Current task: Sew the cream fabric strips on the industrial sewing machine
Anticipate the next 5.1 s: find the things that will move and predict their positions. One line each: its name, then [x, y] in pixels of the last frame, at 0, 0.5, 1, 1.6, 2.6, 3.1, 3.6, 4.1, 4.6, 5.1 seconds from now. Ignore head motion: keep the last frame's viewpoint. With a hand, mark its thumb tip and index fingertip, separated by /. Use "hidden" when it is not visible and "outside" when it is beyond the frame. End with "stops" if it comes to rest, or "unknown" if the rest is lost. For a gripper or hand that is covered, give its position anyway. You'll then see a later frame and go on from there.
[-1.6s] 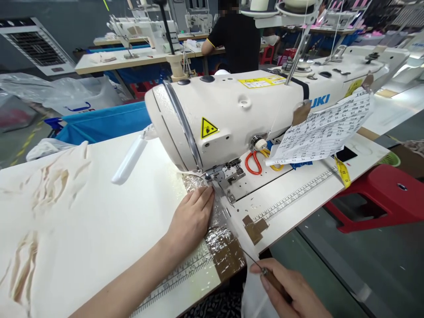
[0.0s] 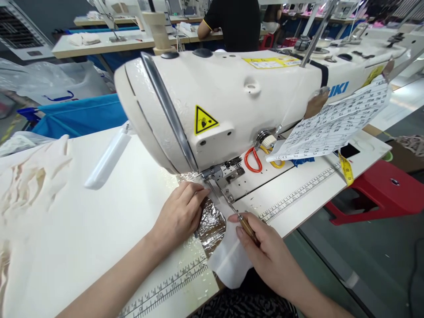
wooden-handled awl: [240, 218] [233, 208] [231, 210] [212, 252] [222, 202] [219, 202] [220, 198] [241, 241] [245, 249] [239, 234]
sheer cream fabric piece: [231, 247] [227, 240] [218, 233] [204, 226] [207, 216] [207, 219] [208, 216] [218, 237] [224, 242] [225, 236]
left hand: [200, 199]/[213, 192] [200, 201]/[213, 193] [201, 200]/[208, 188] [204, 184]/[203, 187] [203, 183]/[203, 187] [204, 186]/[201, 185] [202, 183]/[199, 188] [203, 200]/[213, 192] [208, 210]/[215, 191] [209, 210]/[213, 187]
right hand: [239, 226]/[229, 221] [232, 216]/[224, 215] [232, 218]/[224, 223] [218, 252]/[203, 241] [226, 209]/[219, 199] [225, 209]/[219, 199] [226, 208]/[220, 199] [250, 251]/[239, 241] [256, 252]/[239, 238] [249, 240]/[234, 227]

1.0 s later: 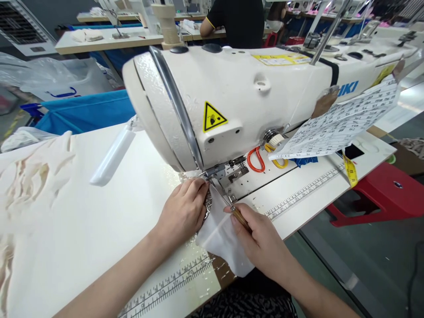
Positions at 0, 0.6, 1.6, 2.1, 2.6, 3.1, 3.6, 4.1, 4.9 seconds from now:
wooden-handled awl: [234, 209] [215, 250] [225, 201] [221, 201] [223, 197] [243, 240] [247, 248] [241, 234] [230, 223]
sheer cream fabric piece: [220, 231] [207, 224] [209, 215] [209, 217] [210, 215] [221, 235] [226, 241] [227, 235] [226, 226]
left hand: [204, 199]/[210, 186] [207, 182]/[205, 185] [206, 182]/[205, 186] [206, 184]/[204, 184] [205, 182]/[201, 186] [206, 199]/[215, 191] [210, 208]/[218, 190] [212, 208]/[215, 186] [216, 217]/[222, 191]
right hand: [235, 217]/[227, 222] [221, 250]/[206, 239] [228, 208]/[222, 198] [227, 208]/[221, 197] [228, 207]/[222, 198] [252, 250]/[242, 241] [258, 252]/[241, 237] [251, 239]/[237, 226] [241, 229]/[228, 216]

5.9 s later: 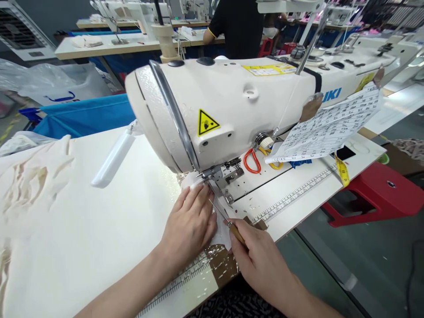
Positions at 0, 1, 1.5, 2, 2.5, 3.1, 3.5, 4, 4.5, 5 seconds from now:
wooden-handled awl: [230, 225] [255, 218] [252, 216] [226, 227] [211, 217] [212, 226] [213, 232] [217, 232] [154, 253] [230, 281]
sheer cream fabric piece: [219, 221] [194, 187] [192, 185] [185, 174] [185, 172] [181, 169] [180, 165] stops
sheer cream fabric piece: hidden hidden hidden hidden hidden hidden hidden outside [157, 271] [159, 254]
left hand: [213, 211]/[213, 194] [215, 216]/[216, 195] [214, 217]/[215, 195] [209, 206]/[209, 188] [205, 204]/[210, 188] [199, 200]/[204, 185] outside/[37, 308] outside outside [123, 231]/[135, 218]
right hand: [233, 234]/[222, 234] [253, 224]/[252, 235] [258, 225]/[249, 209] [223, 229]/[214, 224] [216, 220]/[210, 211] [219, 228]/[210, 214] [215, 245]/[210, 222] [212, 246]/[212, 231] [132, 280]/[143, 256] [222, 299]/[214, 304]

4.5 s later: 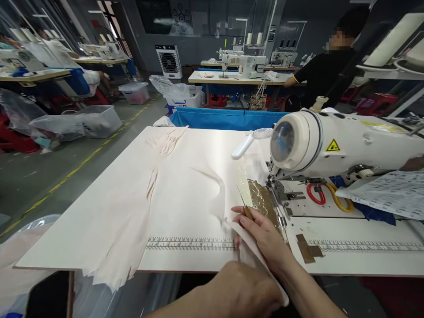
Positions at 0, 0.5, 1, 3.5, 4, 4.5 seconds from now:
wooden-handled awl: [246, 209] [293, 261] [317, 300] hidden hidden [362, 316]
sheer cream fabric piece: [235, 225] [238, 216] [244, 222] [285, 237] [290, 233] [302, 246]
left hand: [273, 308]/[267, 313] [218, 191]/[218, 188] [229, 225]/[229, 191] [276, 209]/[277, 196] stops
right hand: [238, 214]/[233, 210] [287, 266]/[274, 271] [311, 301]/[294, 284] unknown

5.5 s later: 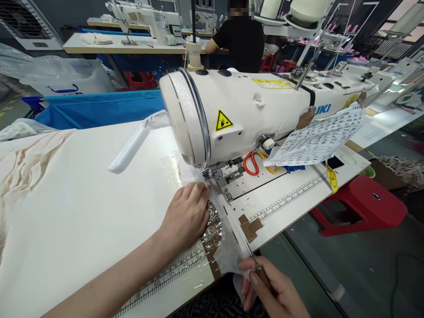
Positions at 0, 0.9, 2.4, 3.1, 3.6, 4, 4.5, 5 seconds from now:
wooden-handled awl: [259, 269] [247, 251] [222, 199] [219, 195] [219, 196] [223, 203] [260, 275] [261, 269]
sheer cream fabric piece: [229, 238] [221, 223] [214, 205] [213, 203] [214, 204] [217, 209] [245, 249] [247, 256]
left hand: [205, 204]/[209, 187] [209, 208]/[213, 190] [203, 186]/[205, 186] [205, 185]/[205, 183] [202, 182]/[199, 184] [204, 188]/[210, 187] [199, 200]/[213, 188] [203, 201]/[216, 188]
right hand: [253, 268]/[237, 268] [240, 251]/[228, 251] [227, 207]/[220, 200] [226, 206]/[218, 199] [225, 205]/[218, 198] [228, 211]/[222, 201] [266, 281]/[249, 271] [260, 270]/[247, 266]

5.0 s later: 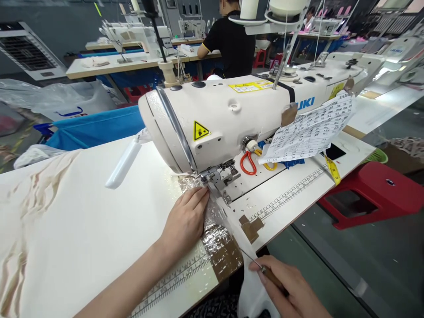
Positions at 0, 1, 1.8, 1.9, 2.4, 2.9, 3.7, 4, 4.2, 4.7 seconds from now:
wooden-handled awl: [263, 269] [249, 239] [232, 214] [231, 212] [227, 212] [198, 255] [219, 200] stops
sheer cream fabric piece: [248, 256] [234, 260] [223, 241] [223, 239] [216, 233] [203, 223] [209, 215] stops
left hand: [202, 205]/[213, 191] [199, 201]/[214, 194] [197, 200]/[208, 190] [199, 202]/[210, 194] [201, 203]/[208, 190] [201, 189]/[204, 192] [201, 187]/[200, 190] stops
right hand: [262, 270]/[250, 266] [244, 246]/[235, 244] [231, 221]/[222, 220] [230, 220]/[221, 218] [228, 221]/[219, 222] [211, 250]/[193, 239] [224, 209]/[217, 201] stops

